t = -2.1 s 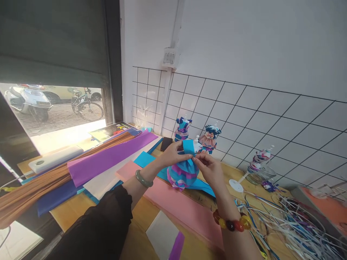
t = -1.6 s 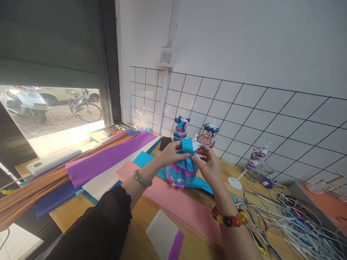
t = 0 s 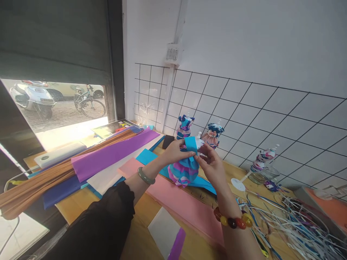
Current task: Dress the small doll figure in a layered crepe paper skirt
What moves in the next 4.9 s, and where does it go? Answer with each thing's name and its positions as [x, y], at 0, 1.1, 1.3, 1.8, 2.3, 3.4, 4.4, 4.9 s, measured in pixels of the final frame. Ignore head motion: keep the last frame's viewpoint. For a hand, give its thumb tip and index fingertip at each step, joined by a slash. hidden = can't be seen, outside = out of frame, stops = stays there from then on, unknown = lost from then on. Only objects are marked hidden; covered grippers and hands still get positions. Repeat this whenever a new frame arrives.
small blue crepe paper strip: [191, 144] [191, 143] [191, 142] [194, 145] [193, 145] [194, 151] stops
white paper piece with purple edge: [166, 233] [160, 230] [158, 230] [199, 174] [211, 153] [217, 157] [209, 157] [208, 160]
left hand: [196, 153]/[195, 146] [195, 152]/[194, 144] [196, 153]/[195, 144] [199, 156]/[197, 147] [200, 159]/[199, 145] [191, 158]/[197, 133] [204, 157]/[201, 139] [206, 160]/[203, 146]

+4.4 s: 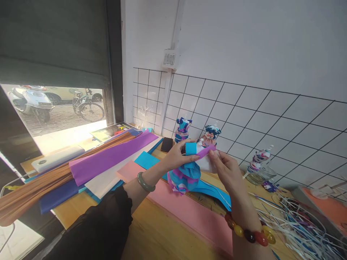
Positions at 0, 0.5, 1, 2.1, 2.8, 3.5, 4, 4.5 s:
doll figure in blue and purple layered skirt: [186, 172] [187, 173] [187, 173] [184, 172] [181, 170] [180, 177] stops
small blue crepe paper strip: [191, 149] [193, 151] [193, 152] [190, 152] [192, 155] [190, 141] [192, 148] [191, 158]
white paper piece with purple edge: [205, 158] [205, 161] [206, 162] [206, 163] [201, 180] [202, 183] [192, 169] [194, 176]
left hand: [201, 159]/[198, 141] [203, 161]/[200, 148] [202, 163]/[201, 150] [194, 154]/[195, 142] [185, 153]/[195, 140] [187, 143]/[183, 153] [191, 147]/[197, 146] [192, 152]/[198, 144]
right hand: [209, 152]/[205, 158] [210, 151]/[206, 159] [209, 151]/[208, 162] [210, 154]/[208, 161] [203, 167]/[199, 174] [198, 168]/[198, 173] [199, 158]/[198, 159] [198, 157]/[197, 160]

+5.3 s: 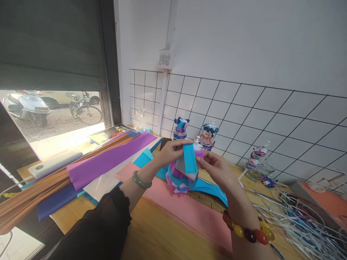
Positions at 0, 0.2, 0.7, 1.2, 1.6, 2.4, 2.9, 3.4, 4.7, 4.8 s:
small blue crepe paper strip: [189, 157] [190, 158] [190, 158] [189, 158] [188, 154] [188, 149] stops
white paper piece with purple edge: [192, 174] [193, 174] [197, 170] [197, 169] [195, 166] stops
left hand: [189, 150]/[194, 143] [189, 150]/[195, 143] [190, 151]/[195, 143] [187, 147]/[194, 144] [193, 154]/[195, 143] [193, 155]/[187, 130] [194, 156]/[189, 132] [193, 158]/[187, 131] [194, 158]/[188, 133] [194, 158]/[189, 133]
right hand: [196, 156]/[194, 158] [197, 154]/[195, 156] [199, 153]/[197, 156] [199, 150]/[198, 155] [200, 150]/[198, 154] [197, 152]/[200, 151] [195, 155]/[200, 149] [195, 156]/[197, 149] [200, 151]/[201, 154] [200, 151]/[201, 154]

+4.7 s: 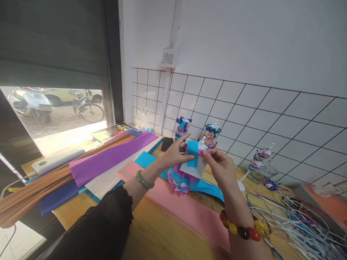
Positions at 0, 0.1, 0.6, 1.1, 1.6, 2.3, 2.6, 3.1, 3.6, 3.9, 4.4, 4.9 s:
left hand: [196, 158]/[191, 133] [196, 158]/[191, 133] [196, 158]/[193, 135] [197, 160]/[194, 137] [197, 161]/[194, 138] [199, 162]/[199, 149] [199, 162]/[198, 150] stops
right hand: [203, 151]/[203, 155] [203, 151]/[203, 154] [197, 157]/[200, 154] [196, 161]/[194, 156] [196, 161]/[194, 157] [196, 162]/[193, 158] [195, 162]/[194, 158] [194, 162]/[194, 160] [194, 162]/[196, 162] [194, 162]/[197, 163] stops

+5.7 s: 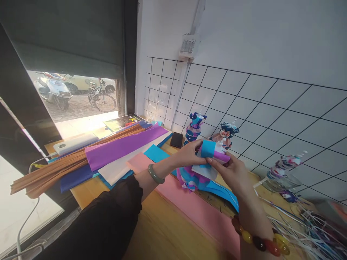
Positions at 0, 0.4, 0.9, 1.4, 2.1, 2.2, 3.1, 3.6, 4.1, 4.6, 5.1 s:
doll figure in blue and purple layered skirt: [193, 176] [193, 175] [193, 174] [193, 174] [194, 174] [194, 174] [197, 170] stops
white paper piece with purple edge: [207, 169] [207, 169] [207, 167] [208, 164] [210, 166] [210, 167] [220, 182] [222, 185] stops
left hand: [215, 161]/[214, 146] [214, 163]/[213, 150] [214, 162]/[214, 150] [214, 162]/[211, 146] [209, 169]/[213, 136] [210, 166]/[212, 135] [209, 149]/[209, 147] [212, 152]/[211, 149] [212, 152]/[209, 150] [213, 160]/[214, 149] [213, 160]/[213, 150]
right hand: [208, 159]/[210, 154] [208, 157]/[209, 154] [209, 157]/[209, 154] [215, 154]/[218, 152] [214, 156]/[216, 159] [214, 157]/[217, 160] [225, 174]/[230, 181] [221, 156]/[219, 161] [209, 160]/[210, 166] [211, 158]/[212, 166] [211, 159]/[212, 165]

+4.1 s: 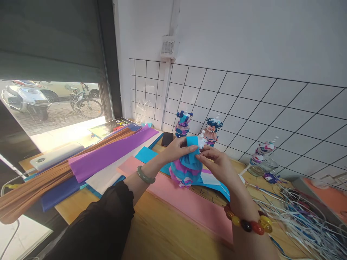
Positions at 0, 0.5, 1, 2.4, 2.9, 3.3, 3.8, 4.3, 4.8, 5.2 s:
small blue crepe paper strip: [192, 145] [195, 144] [195, 144] [195, 145] [193, 145] [192, 144] [181, 139] [185, 142] [192, 145] [193, 145]
left hand: [198, 148]/[196, 146] [200, 155]/[200, 144] [200, 155]/[199, 145] [199, 155]/[198, 145] [199, 155]/[197, 143] [198, 154]/[196, 142] [186, 151]/[190, 141] [191, 155]/[193, 144] [198, 159]/[199, 144] [200, 157]/[198, 143]
right hand: [197, 156]/[198, 161] [198, 154]/[200, 161] [198, 154]/[201, 160] [198, 155]/[196, 152] [197, 155]/[198, 153] [194, 155]/[195, 151] [202, 150]/[198, 146] [197, 153]/[193, 150] [206, 151]/[206, 143] [203, 153]/[203, 156]

